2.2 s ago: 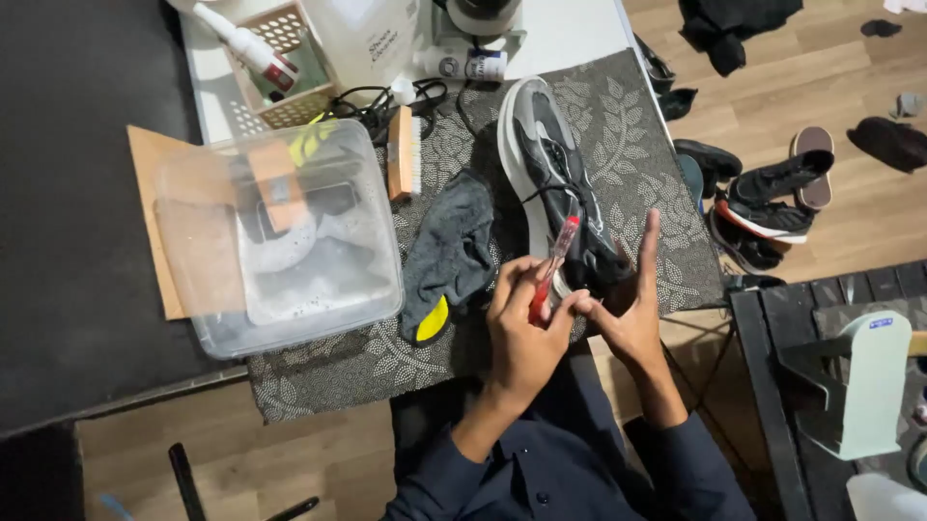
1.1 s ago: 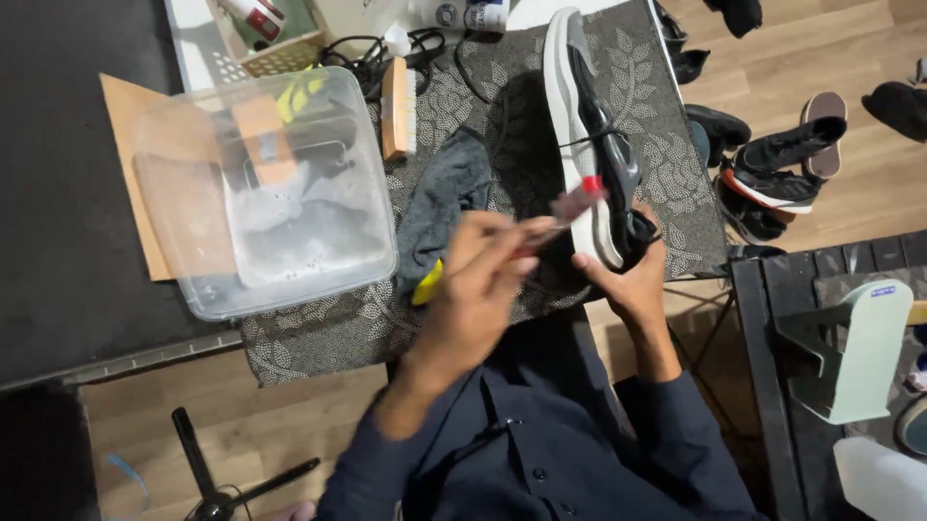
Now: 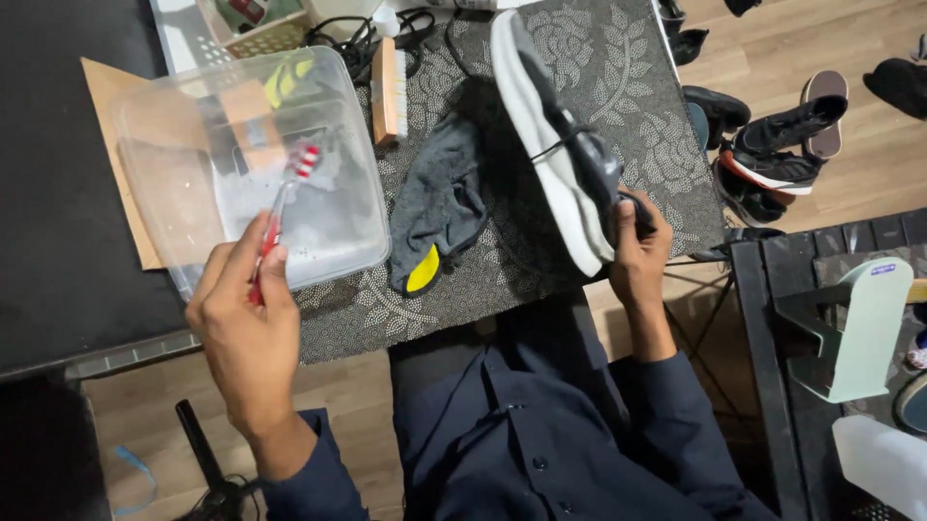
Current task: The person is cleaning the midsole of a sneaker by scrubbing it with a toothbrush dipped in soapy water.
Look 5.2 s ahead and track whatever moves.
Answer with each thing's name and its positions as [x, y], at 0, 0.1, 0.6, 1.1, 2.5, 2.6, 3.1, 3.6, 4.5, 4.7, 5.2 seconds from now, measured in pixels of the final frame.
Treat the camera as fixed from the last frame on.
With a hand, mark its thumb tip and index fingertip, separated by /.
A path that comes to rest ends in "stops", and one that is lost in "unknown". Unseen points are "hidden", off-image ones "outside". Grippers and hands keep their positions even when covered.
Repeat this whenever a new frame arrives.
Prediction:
black and gray sneaker with white sole: [562, 145] [561, 145] [537, 151] [547, 148] stops
red and clear toothbrush: [277, 220] [317, 226] [509, 187] [542, 280] [482, 142] [484, 150] [533, 267] [487, 165] [479, 85] [486, 94] [509, 195]
left hand: [268, 247]/[257, 211] [316, 257]/[308, 221] [486, 225]/[500, 184] [520, 303]/[542, 271] [469, 172]/[473, 132] [469, 181]/[475, 141] [519, 292]/[524, 258] [467, 199]/[478, 155] [473, 115]/[464, 82] [482, 133]/[470, 99] [499, 261]/[492, 185]
right hand: [622, 202]/[607, 203] [619, 202]/[605, 209] [605, 211]/[584, 205] [620, 208]/[597, 208] [619, 212]/[595, 216] [620, 207]/[595, 212] [624, 209]/[605, 222] [620, 208]/[598, 223] [619, 215]/[600, 213] [623, 209]/[603, 216] [623, 207]/[598, 221]

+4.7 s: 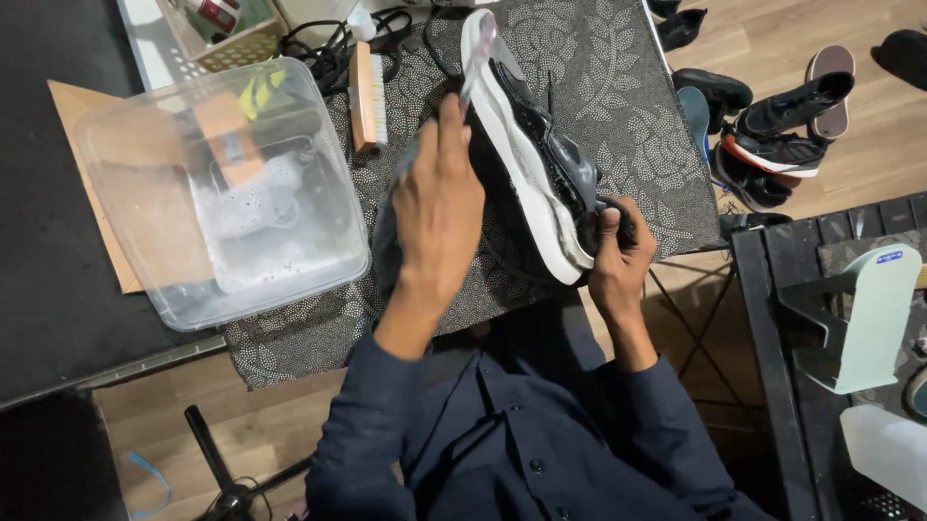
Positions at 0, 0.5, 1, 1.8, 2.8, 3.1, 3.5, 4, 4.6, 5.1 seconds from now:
black and gray sneaker with white sole: [533, 146] [534, 147] [534, 146] [537, 145] [513, 154] [504, 158] [506, 154] [499, 158] [501, 156] [535, 144]
red and clear toothbrush: [463, 95] [492, 199] [460, 90] [515, 212] [449, 127] [495, 209] [491, 208] [457, 157] [458, 156] [532, 256]
left hand: [460, 136]/[447, 101] [484, 267]/[473, 190] [457, 157]/[448, 100] [497, 252]/[507, 207] [439, 160]/[441, 126] [480, 245]/[488, 205] [473, 239]/[481, 198] [450, 195]/[449, 156] [451, 195]/[447, 152] [512, 290]/[525, 245]
right hand: [612, 209]/[592, 216] [612, 207]/[588, 221] [616, 205]/[591, 227] [613, 204]/[592, 228] [586, 212]/[568, 207] [578, 217]/[554, 214] [582, 217]/[561, 210] [575, 214]/[553, 213] [580, 214]/[559, 211] [605, 205]/[594, 187]

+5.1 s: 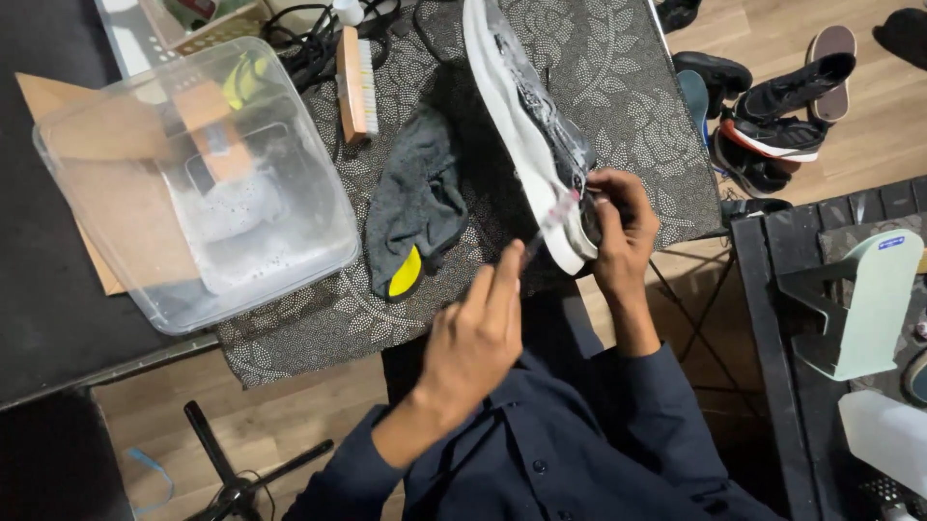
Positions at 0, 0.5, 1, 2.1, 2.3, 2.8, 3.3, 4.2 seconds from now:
red and clear toothbrush: [529, 250] [480, 120] [480, 148] [502, 150] [533, 228] [545, 286] [480, 129] [538, 263]
left hand: [509, 286]/[522, 239] [460, 161]/[467, 113] [463, 188]/[468, 141] [477, 220]/[487, 148] [497, 290]/[517, 223] [514, 337]/[531, 274] [462, 172]/[464, 122] [506, 314]/[526, 253]

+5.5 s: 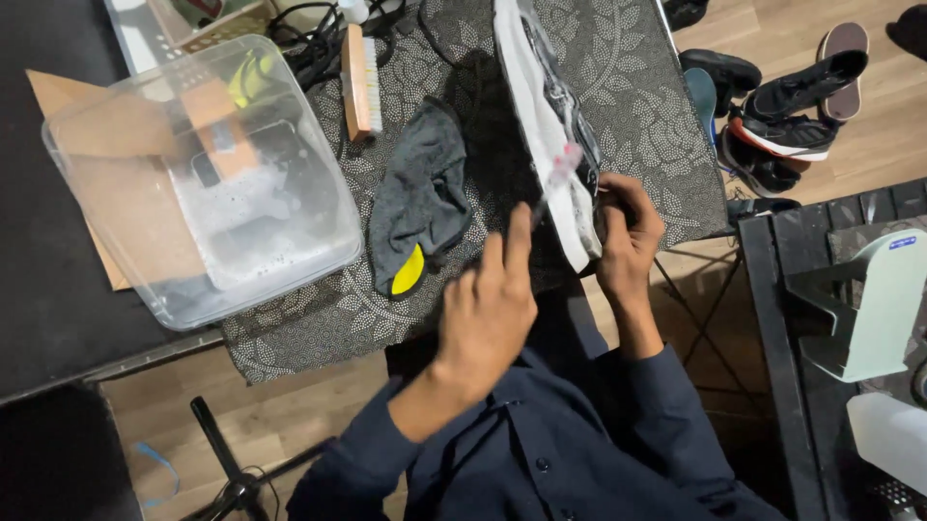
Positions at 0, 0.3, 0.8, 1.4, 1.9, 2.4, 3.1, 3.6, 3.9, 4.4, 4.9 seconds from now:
red and clear toothbrush: [537, 213] [508, 176] [466, 45] [524, 230] [531, 255] [471, 80] [528, 239] [493, 160] [472, 67] [518, 202] [510, 197]
left hand: [514, 266]/[524, 210] [488, 217]/[494, 166] [458, 81]/[449, 47] [496, 274]/[511, 228] [500, 306]/[518, 247] [464, 121]/[457, 87] [518, 277]/[517, 234] [488, 195]/[481, 159] [467, 103]/[456, 68] [502, 239]/[501, 201] [498, 231]/[496, 192]
right hand: [612, 200]/[596, 177] [607, 205]/[588, 181] [605, 202]/[590, 190] [609, 208]/[593, 188] [607, 204]/[593, 188] [604, 210]/[584, 186] [605, 208]/[588, 181] [605, 215]/[588, 191] [602, 217]/[583, 193] [603, 210]/[589, 181] [603, 216]/[583, 192]

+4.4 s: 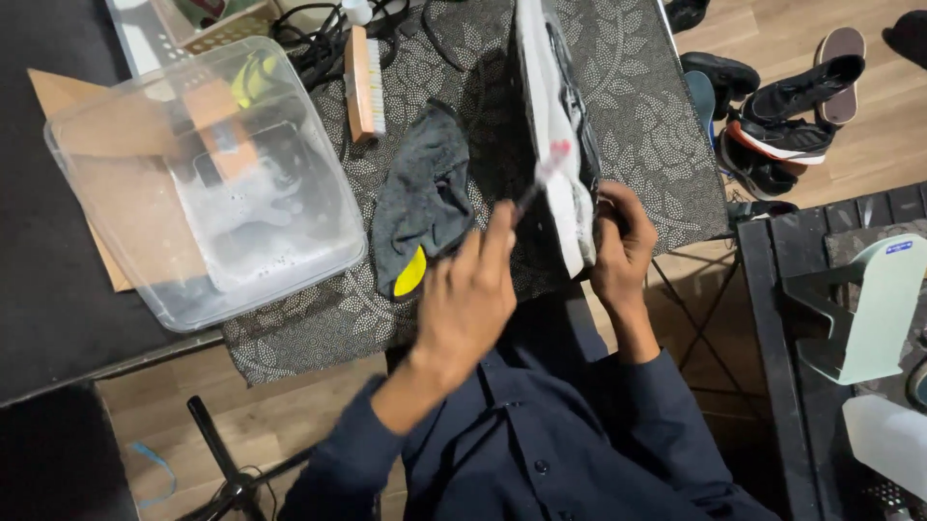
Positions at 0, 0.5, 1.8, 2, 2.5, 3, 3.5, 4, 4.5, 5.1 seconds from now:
black and gray sneaker with white sole: [558, 136] [551, 138] [507, 148] [494, 151] [527, 159] [540, 157] [557, 133] stops
red and clear toothbrush: [523, 204] [515, 199] [481, 273] [462, 273] [446, 259] [448, 270] [479, 286] [480, 218] [494, 292] [471, 239]
left hand: [507, 242]/[506, 203] [502, 233]/[501, 194] [473, 309]/[470, 273] [456, 308]/[452, 269] [443, 303]/[438, 259] [449, 313]/[434, 254] [491, 329]/[470, 274] [491, 257]/[468, 207] [511, 337]/[483, 284] [480, 282]/[459, 235]
right hand: [607, 213]/[593, 184] [606, 218]/[587, 195] [572, 271]/[568, 220] [568, 254]/[559, 248] [563, 247]/[590, 275] [514, 252]/[532, 260] [534, 210]/[550, 220] [531, 210]/[556, 224] [535, 216]/[567, 226] [544, 221]/[553, 207]

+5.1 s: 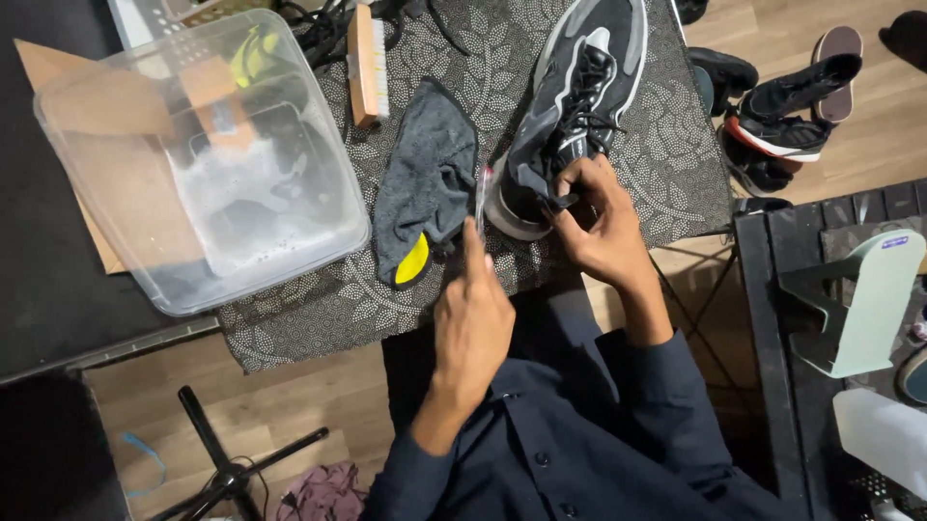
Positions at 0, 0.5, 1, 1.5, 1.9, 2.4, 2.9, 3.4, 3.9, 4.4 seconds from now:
red and clear toothbrush: [478, 224] [507, 290] [526, 260] [479, 270] [494, 262] [536, 248] [491, 287] [533, 242] [476, 274] [467, 269]
left hand: [487, 268]/[465, 221] [513, 333]/[495, 283] [519, 283]/[526, 261] [462, 286]/[465, 270] [485, 276]/[477, 259] [532, 261]/[519, 261] [478, 302]/[474, 296] [524, 253]/[513, 253] [460, 285]/[454, 277] [448, 277]/[448, 265]
right hand: [552, 208]/[561, 193] [566, 208]/[571, 199] [602, 206]/[570, 180] [598, 210]/[559, 192] [600, 199]/[559, 193] [605, 187]/[589, 146] [579, 183]/[589, 125] [587, 163]/[591, 135] stops

